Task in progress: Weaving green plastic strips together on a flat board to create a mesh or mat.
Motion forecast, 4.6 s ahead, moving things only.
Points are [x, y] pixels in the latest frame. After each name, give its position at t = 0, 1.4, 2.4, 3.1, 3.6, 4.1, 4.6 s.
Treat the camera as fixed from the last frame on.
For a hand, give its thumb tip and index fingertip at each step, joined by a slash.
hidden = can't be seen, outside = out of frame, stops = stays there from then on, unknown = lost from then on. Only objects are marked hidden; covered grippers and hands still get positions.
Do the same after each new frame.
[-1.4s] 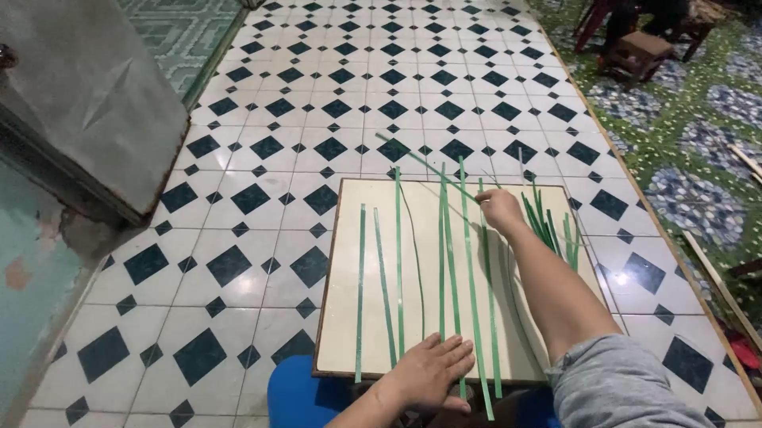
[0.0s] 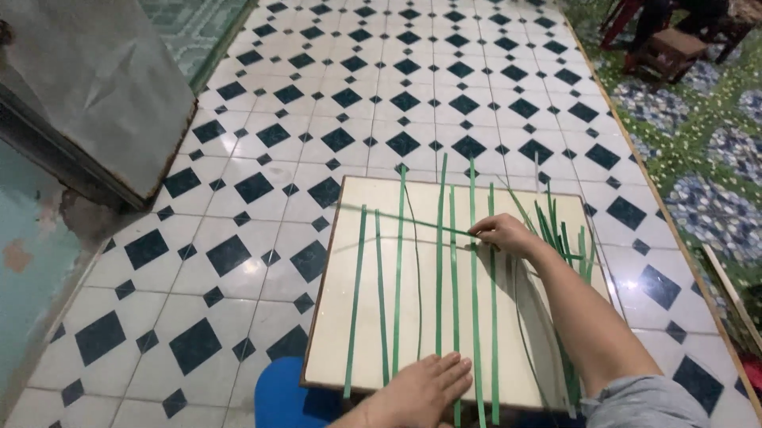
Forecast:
green plastic strip: [467, 233] [447, 361] [444, 362] stops
right hand: [479, 235]/[469, 234] [479, 361]/[470, 360] [493, 351]/[487, 343] [497, 324]/[493, 325] [493, 299]/[488, 294] [467, 269]/[480, 270] [476, 273]/[475, 269]

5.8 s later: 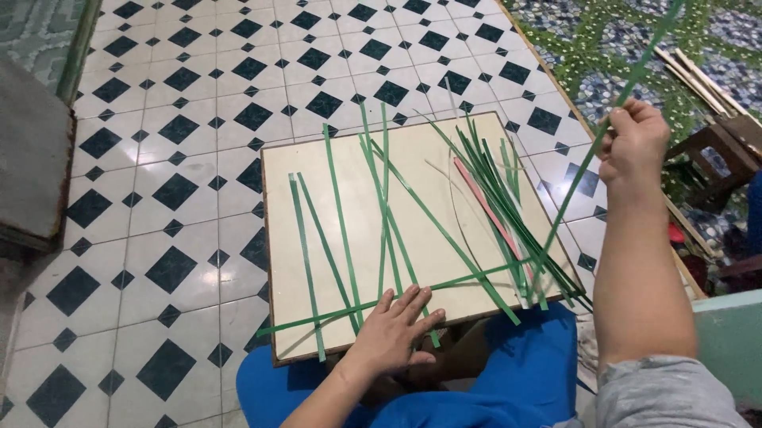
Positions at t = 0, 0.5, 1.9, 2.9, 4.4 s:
green plastic strip: [601, 133] [422, 244] [408, 230] [402, 232] [410, 218]
left hand: [436, 360]/[445, 310] [436, 353]/[436, 297] [440, 359]/[443, 309] [439, 360]/[436, 296] [442, 365]/[437, 294]
right hand: [616, 113]/[618, 107] [415, 224]/[409, 224] [436, 297]/[433, 298] [422, 340]/[423, 339] [446, 330]/[448, 335]

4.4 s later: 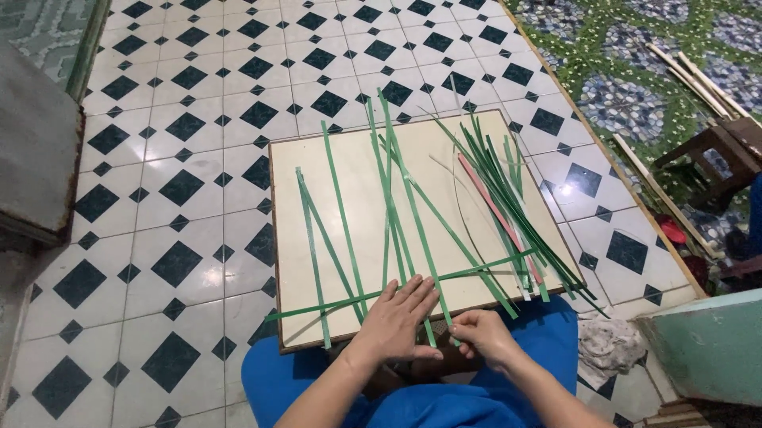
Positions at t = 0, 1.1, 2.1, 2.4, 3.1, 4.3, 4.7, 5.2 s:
green plastic strip: [448, 227] [448, 227] [444, 225] [439, 221] [444, 223] [488, 157] [440, 202] [417, 235]
right hand: [449, 325]/[451, 330] [439, 331]/[442, 335] [501, 281]/[503, 284] [490, 295]/[495, 289] [487, 281]/[488, 284] [497, 149]/[490, 154] [444, 207]/[440, 206] [419, 231]/[417, 229]

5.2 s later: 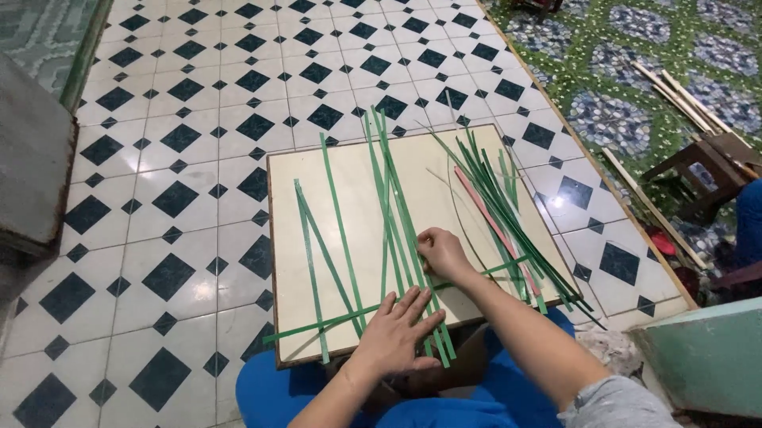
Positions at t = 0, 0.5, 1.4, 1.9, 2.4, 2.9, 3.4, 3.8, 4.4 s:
green plastic strip: [417, 247] [418, 248] [420, 246] [420, 246] [420, 249] [422, 239] [452, 201] [455, 191] [466, 168]
right hand: [419, 243]/[416, 242] [424, 274]/[415, 258] [511, 255]/[509, 254] [468, 263]/[470, 264] [421, 263]/[432, 263] [431, 249]/[429, 251] [458, 217]/[452, 212] [456, 208]/[453, 202] [464, 186]/[461, 181]

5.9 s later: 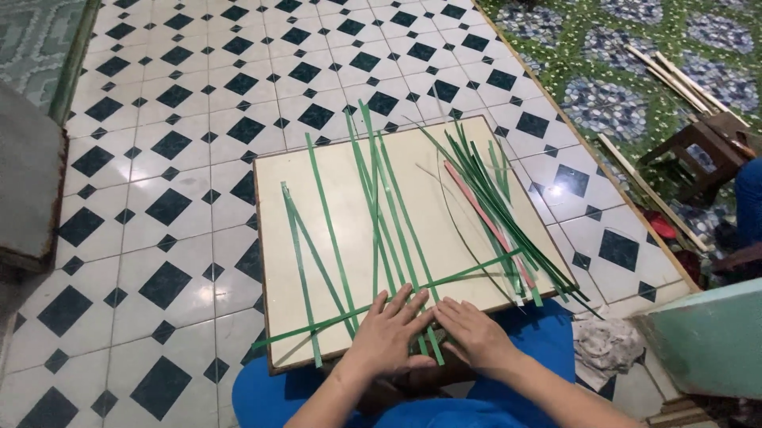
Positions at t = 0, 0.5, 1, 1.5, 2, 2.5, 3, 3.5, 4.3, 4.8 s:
curved dark green plastic strip: [458, 232] [458, 232] [457, 232] [468, 226] [514, 179] [423, 236] [415, 241] [417, 242] [418, 242] [414, 236]
left hand: [440, 363]/[437, 304] [438, 364]/[434, 301] [438, 363]/[435, 301] [438, 364]/[435, 301] [437, 364]/[433, 301] [438, 364]/[435, 300] [440, 365]/[435, 298] [441, 364]/[435, 297] [430, 306]/[436, 290] [440, 317]/[440, 284]
right hand: [445, 342]/[434, 312] [444, 356]/[436, 334] [495, 279]/[496, 271] [496, 266]/[498, 276] [534, 239]/[528, 234] [461, 288]/[449, 270] [445, 304]/[437, 278] [434, 301]/[433, 280] [440, 303]/[436, 280] [530, 212]/[529, 207]

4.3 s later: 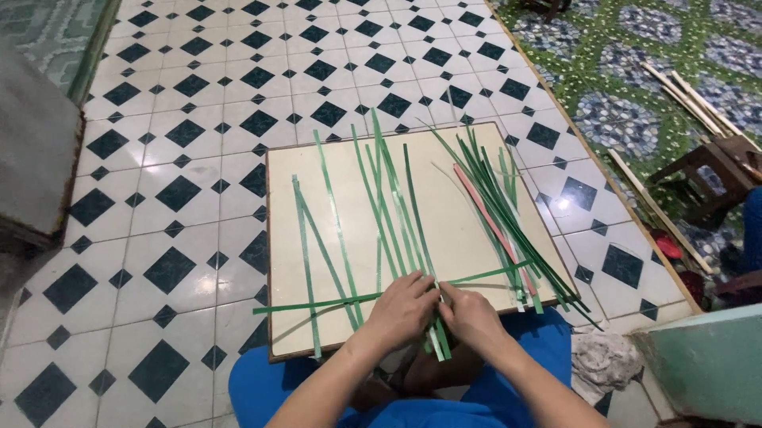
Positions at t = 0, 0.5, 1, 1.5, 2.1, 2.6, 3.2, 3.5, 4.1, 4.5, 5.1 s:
green plastic strip: hidden hidden [508, 225] [512, 218] [518, 217] [510, 172] [481, 118] [439, 150] [444, 198] [447, 209] [464, 171]
left hand: [432, 306]/[439, 291] [441, 318]/[443, 285] [444, 317]/[445, 283] [441, 314]/[447, 282] [439, 316]/[447, 283] [439, 315]/[444, 282] [438, 314]/[442, 282] [439, 314]/[443, 282] [438, 313]/[443, 282] [438, 315]/[444, 285] [443, 311]/[446, 282]
right hand: [442, 304]/[439, 281] [537, 220]/[537, 215] [519, 239]/[522, 240] [519, 237]/[520, 241] [548, 240]/[541, 236] [511, 229]/[516, 204] [463, 216]/[459, 216] [458, 229]/[456, 233] [448, 226]/[458, 212] [445, 210]/[458, 201] [464, 191]/[461, 185]

